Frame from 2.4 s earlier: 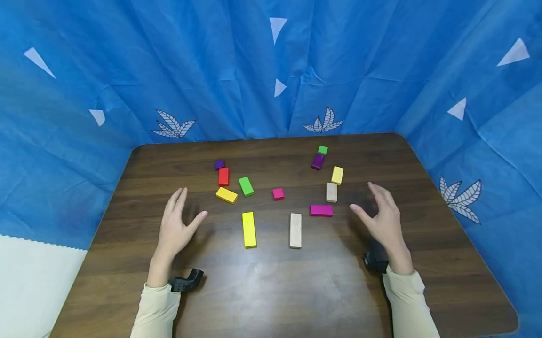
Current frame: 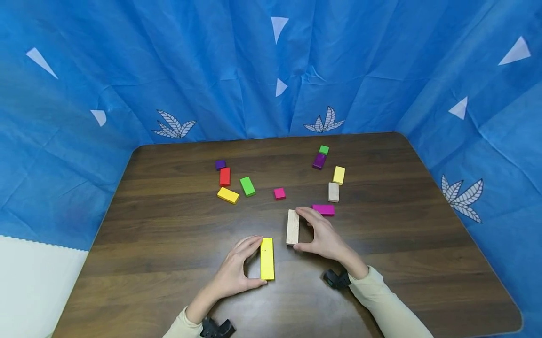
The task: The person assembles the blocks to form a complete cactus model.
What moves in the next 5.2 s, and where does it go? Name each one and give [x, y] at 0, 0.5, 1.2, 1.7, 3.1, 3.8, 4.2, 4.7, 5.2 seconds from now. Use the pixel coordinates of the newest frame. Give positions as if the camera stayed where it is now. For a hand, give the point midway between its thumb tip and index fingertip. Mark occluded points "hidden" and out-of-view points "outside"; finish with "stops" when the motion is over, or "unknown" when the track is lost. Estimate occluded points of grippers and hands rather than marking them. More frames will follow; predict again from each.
long yellow block: [268, 258] [276, 273] stops
long natural wood block: [292, 227] [280, 228] [279, 232] stops
left hand: [264, 262] [273, 279] [275, 280] [275, 279] [275, 276] [277, 256] stops
right hand: [295, 230] [282, 230] [280, 234] [278, 235] [279, 232] [288, 186] [282, 190] [282, 193] [282, 195]

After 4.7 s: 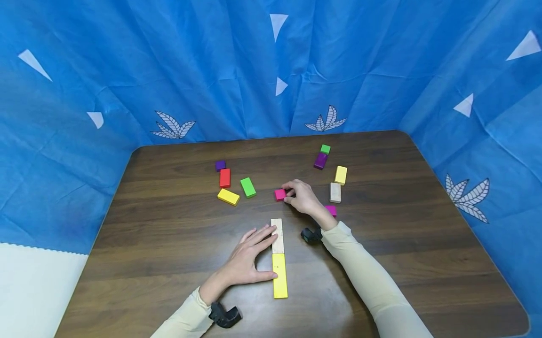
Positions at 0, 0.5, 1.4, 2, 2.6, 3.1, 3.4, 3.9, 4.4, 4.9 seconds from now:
small pink square block: [280, 194] [281, 195] [275, 211] stops
right hand: [283, 194] [283, 196] [277, 213] [277, 215] [278, 215] [283, 212] [306, 206] [338, 206] [335, 212] [334, 213]

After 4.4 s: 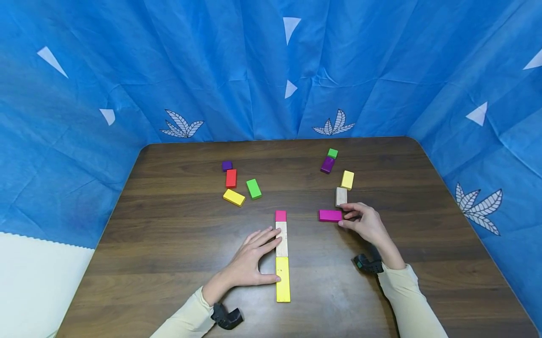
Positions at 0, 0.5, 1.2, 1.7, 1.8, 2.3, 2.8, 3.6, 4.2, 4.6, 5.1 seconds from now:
magenta rectangular block: [330, 215] [330, 215] [330, 216] [319, 219] [315, 221] [302, 227] [300, 230] stops
right hand: [341, 216] [340, 217] [340, 218] [328, 222] [324, 224] [311, 230] [308, 232] [307, 234] [307, 234] [325, 220] [348, 200]

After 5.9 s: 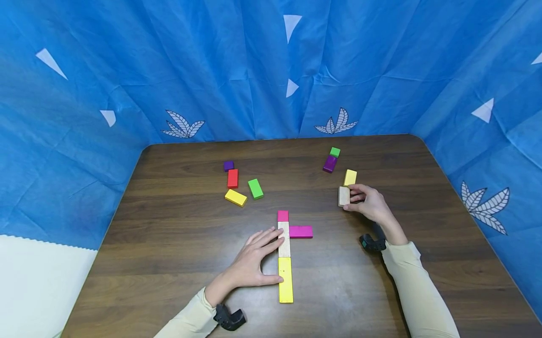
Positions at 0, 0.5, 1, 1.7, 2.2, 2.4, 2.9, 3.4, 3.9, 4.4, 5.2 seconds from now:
short natural wood block: [344, 196] [343, 197] [342, 196] [337, 197] [317, 204] [312, 207] [309, 212] stops
right hand: [348, 198] [349, 198] [349, 199] [343, 200] [323, 206] [318, 210] [314, 215] stops

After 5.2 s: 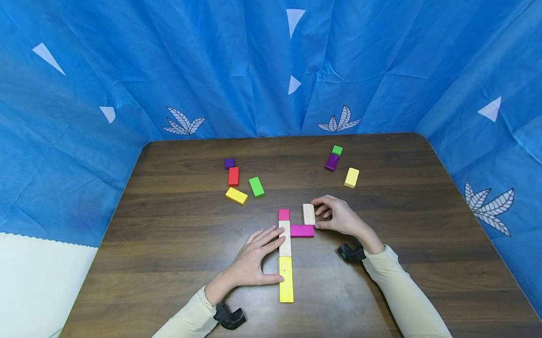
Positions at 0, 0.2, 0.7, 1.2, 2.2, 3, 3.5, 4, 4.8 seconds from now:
pale yellow block: [351, 177] [351, 177] [351, 177] [352, 177] [351, 178] [320, 187] [312, 192] stops
right hand: [313, 216] [315, 215] [351, 177] [357, 177] [358, 180] [326, 188] [317, 193] stops

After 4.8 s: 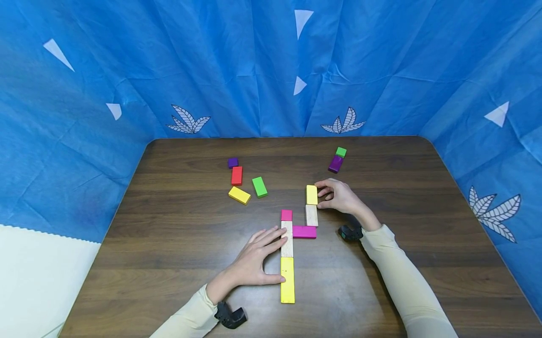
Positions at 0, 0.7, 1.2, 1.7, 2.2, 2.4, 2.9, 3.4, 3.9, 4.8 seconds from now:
green rectangular block: [259, 186] [259, 186] [259, 186] [259, 186] [259, 186] [259, 186] [259, 186] [259, 186] [261, 187] [273, 186]
right hand: [317, 196] [316, 196] [318, 194] [311, 214] unknown

